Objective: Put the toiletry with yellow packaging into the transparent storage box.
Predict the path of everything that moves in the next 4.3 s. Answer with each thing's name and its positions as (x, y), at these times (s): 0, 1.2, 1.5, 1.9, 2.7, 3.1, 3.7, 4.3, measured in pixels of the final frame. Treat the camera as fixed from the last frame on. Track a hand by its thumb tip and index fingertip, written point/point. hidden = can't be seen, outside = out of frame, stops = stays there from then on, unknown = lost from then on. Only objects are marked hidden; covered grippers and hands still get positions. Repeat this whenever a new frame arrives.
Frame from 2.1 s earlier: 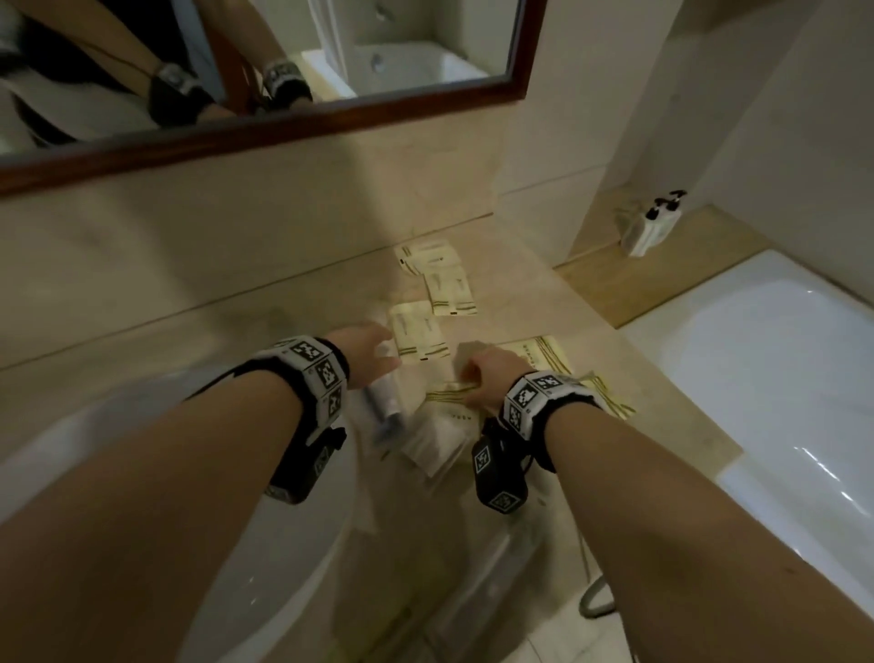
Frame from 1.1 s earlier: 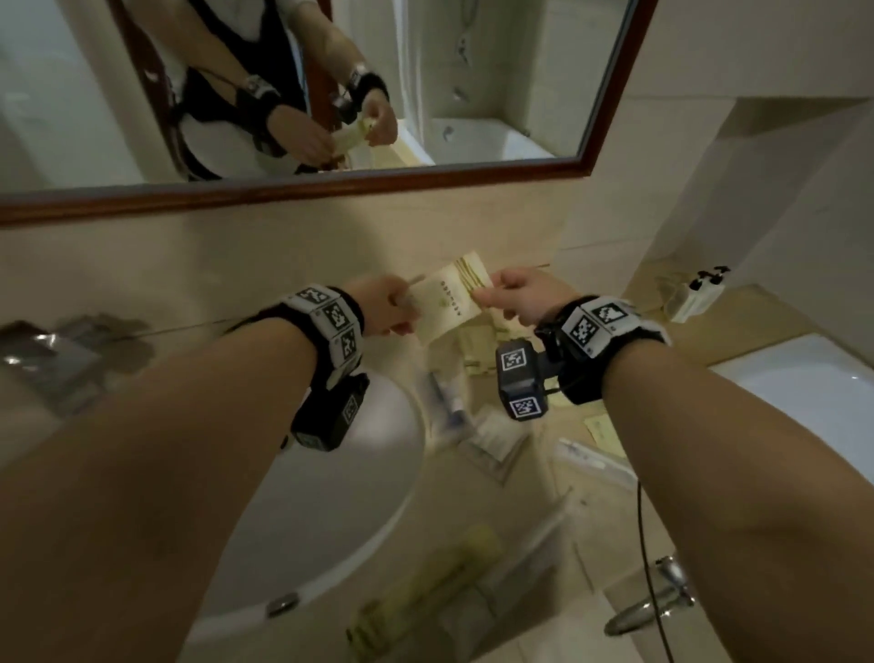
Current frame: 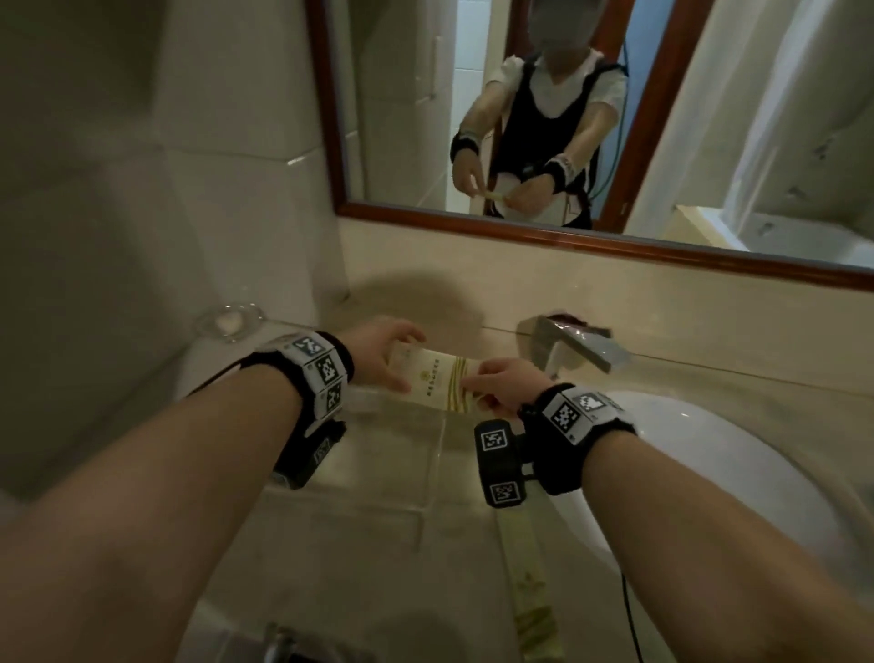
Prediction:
yellow toiletry packet: (433, 376) (333, 434) stops
left hand: (414, 383)/(427, 338) (325, 445)/(327, 424) (321, 445)/(332, 409) (298, 450)/(313, 424) (366, 394)/(363, 381) (500, 389)/(497, 381) (857, 473)/(837, 474) outside
right hand: (462, 380)/(468, 387) (353, 444)/(356, 437) (356, 439)/(354, 438) (353, 430)/(358, 444) (401, 388)/(404, 395) (549, 379)/(547, 388) outside outside

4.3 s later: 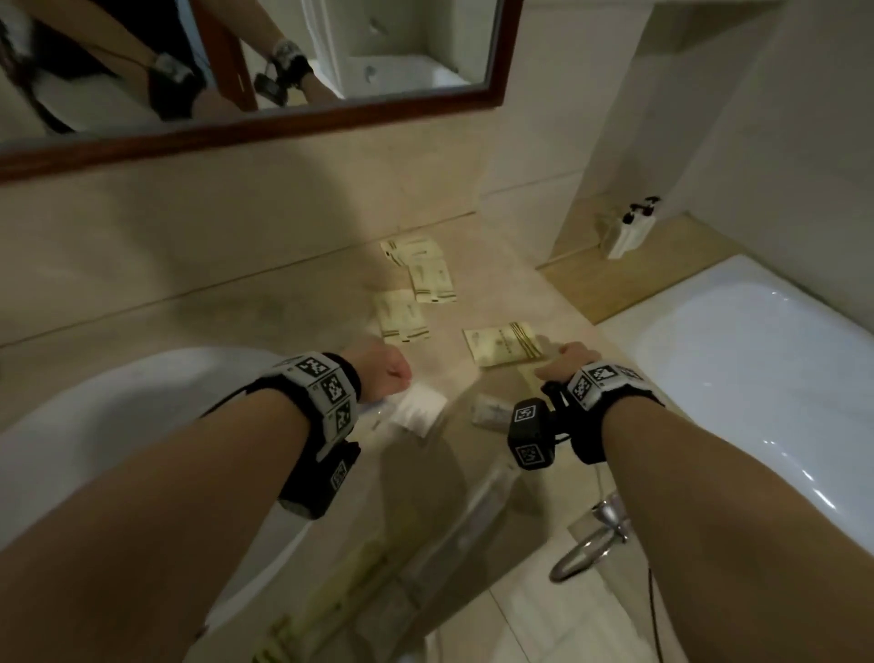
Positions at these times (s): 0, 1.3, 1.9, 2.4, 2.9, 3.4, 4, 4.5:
yellow toiletry packet: hidden (378, 345) outside outside outside outside outside hidden
left hand: (409, 377)/(408, 376) (328, 365)/(321, 360) outside/(5, 430) outside outside outside outside outside
right hand: (543, 369)/(562, 349) (411, 321)/(412, 306) (33, 436)/(54, 400) outside outside outside outside outside

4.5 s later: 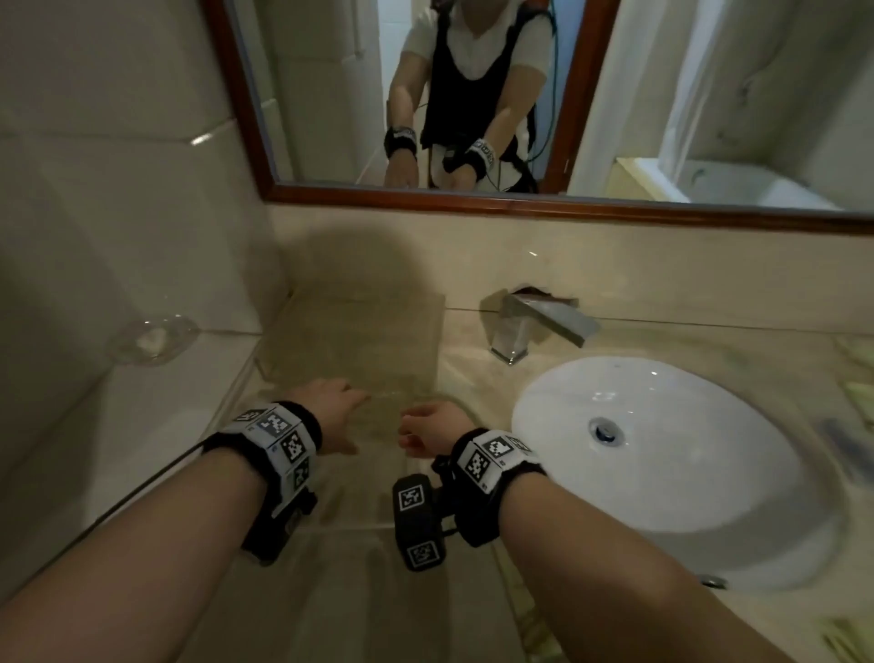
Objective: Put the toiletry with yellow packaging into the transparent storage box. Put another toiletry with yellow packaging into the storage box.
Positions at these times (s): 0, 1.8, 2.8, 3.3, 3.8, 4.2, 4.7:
yellow toiletry packet: hidden outside outside (731, 410) (465, 430) (291, 445) (276, 445)
left hand: (362, 444)/(370, 388) (818, 441)/(796, 407) (804, 393)/(769, 386) (644, 404)/(637, 335) (428, 434)/(422, 368) (286, 467)/(294, 388) (264, 461)/(281, 405)
right hand: (401, 423)/(394, 416) outside (832, 394)/(827, 395) (682, 397)/(677, 402) (461, 413)/(463, 423) (331, 436)/(329, 441) (324, 441)/(331, 450)

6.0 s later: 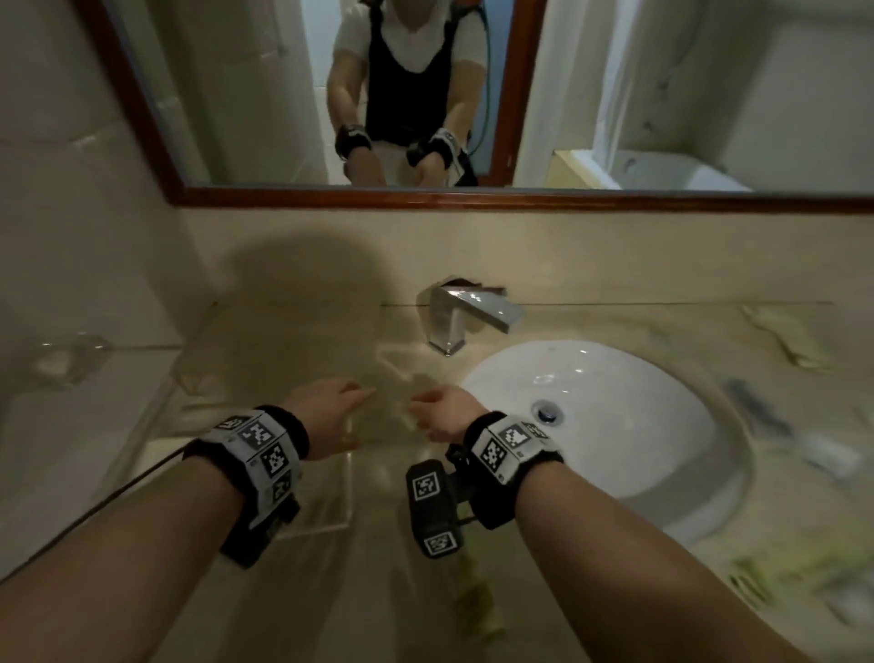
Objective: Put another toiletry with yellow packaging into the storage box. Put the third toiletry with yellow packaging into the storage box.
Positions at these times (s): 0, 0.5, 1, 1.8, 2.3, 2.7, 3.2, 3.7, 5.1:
yellow toiletry packet: (214, 464) (195, 463) stops
yellow toiletry packet: outside outside outside outside (864, 385) (799, 356) (662, 373) (452, 413) (312, 448)
left hand: (366, 436)/(378, 378) (566, 489)/(578, 448) (704, 490)/(717, 459) (829, 423)/(824, 401) (850, 394)/(821, 358) (786, 347)/(761, 324) (641, 390)/(626, 332) (442, 439)/(418, 360) (291, 469)/(293, 422)
right hand: (403, 403)/(404, 403) (628, 445)/(623, 453) (814, 490)/(791, 494) outside outside (832, 354)/(811, 354) (691, 367)/(691, 367) (477, 405)/(472, 404) (347, 477)/(331, 468)

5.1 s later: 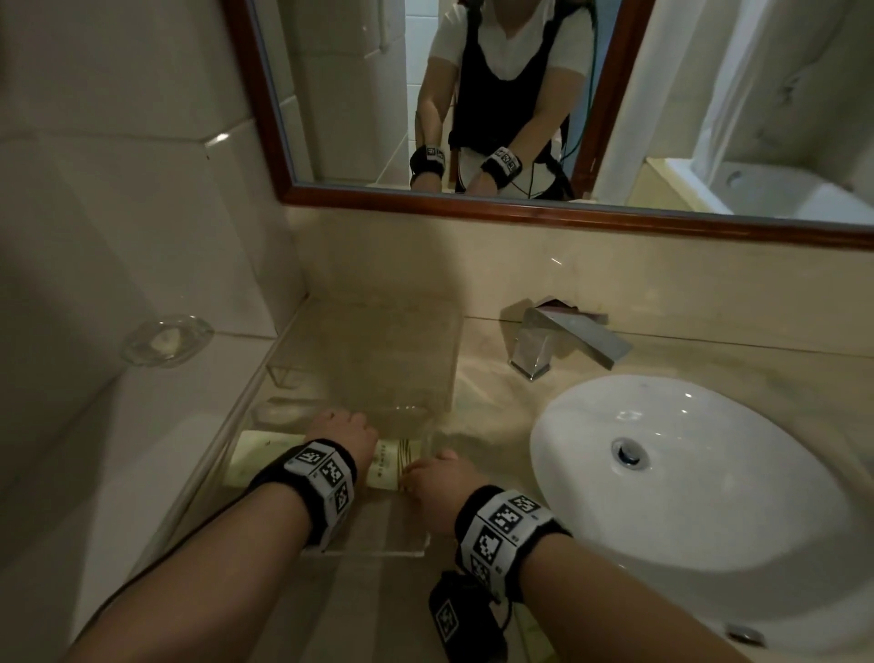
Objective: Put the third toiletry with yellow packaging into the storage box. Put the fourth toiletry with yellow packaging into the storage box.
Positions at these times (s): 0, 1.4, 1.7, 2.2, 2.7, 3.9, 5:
yellow toiletry packet: (389, 463) hidden hidden hidden hidden (465, 487) hidden
yellow toiletry packet: outside outside outside outside outside (768, 433) (375, 461)
left hand: (365, 480)/(369, 430) (807, 447)/(781, 405) outside outside outside (736, 429)/(699, 387) (358, 475)/(367, 407)
right hand: (421, 499)/(403, 485) (856, 468)/(838, 438) outside outside outside (782, 429)/(773, 408) (402, 448)/(405, 413)

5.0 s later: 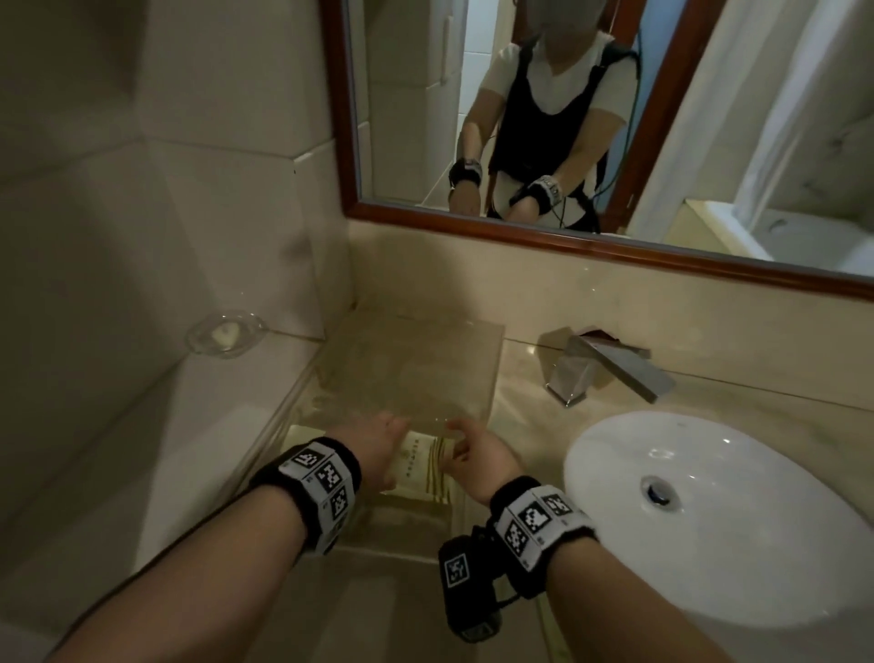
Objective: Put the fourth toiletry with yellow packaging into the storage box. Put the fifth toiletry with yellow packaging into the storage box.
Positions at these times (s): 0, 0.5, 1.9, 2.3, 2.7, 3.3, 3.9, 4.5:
yellow toiletry packet: (419, 466) (421, 471) (457, 478) hidden hidden hidden hidden hidden
yellow toiletry packet: outside outside outside outside outside outside outside (852, 439)
left hand: (398, 479)/(410, 414) (407, 486)/(417, 436) (708, 520)/(700, 461) outside outside outside outside (859, 442)/(817, 426)
right hand: (442, 457)/(445, 424) (432, 498)/(443, 449) (701, 483)/(702, 450) outside outside outside outside outside

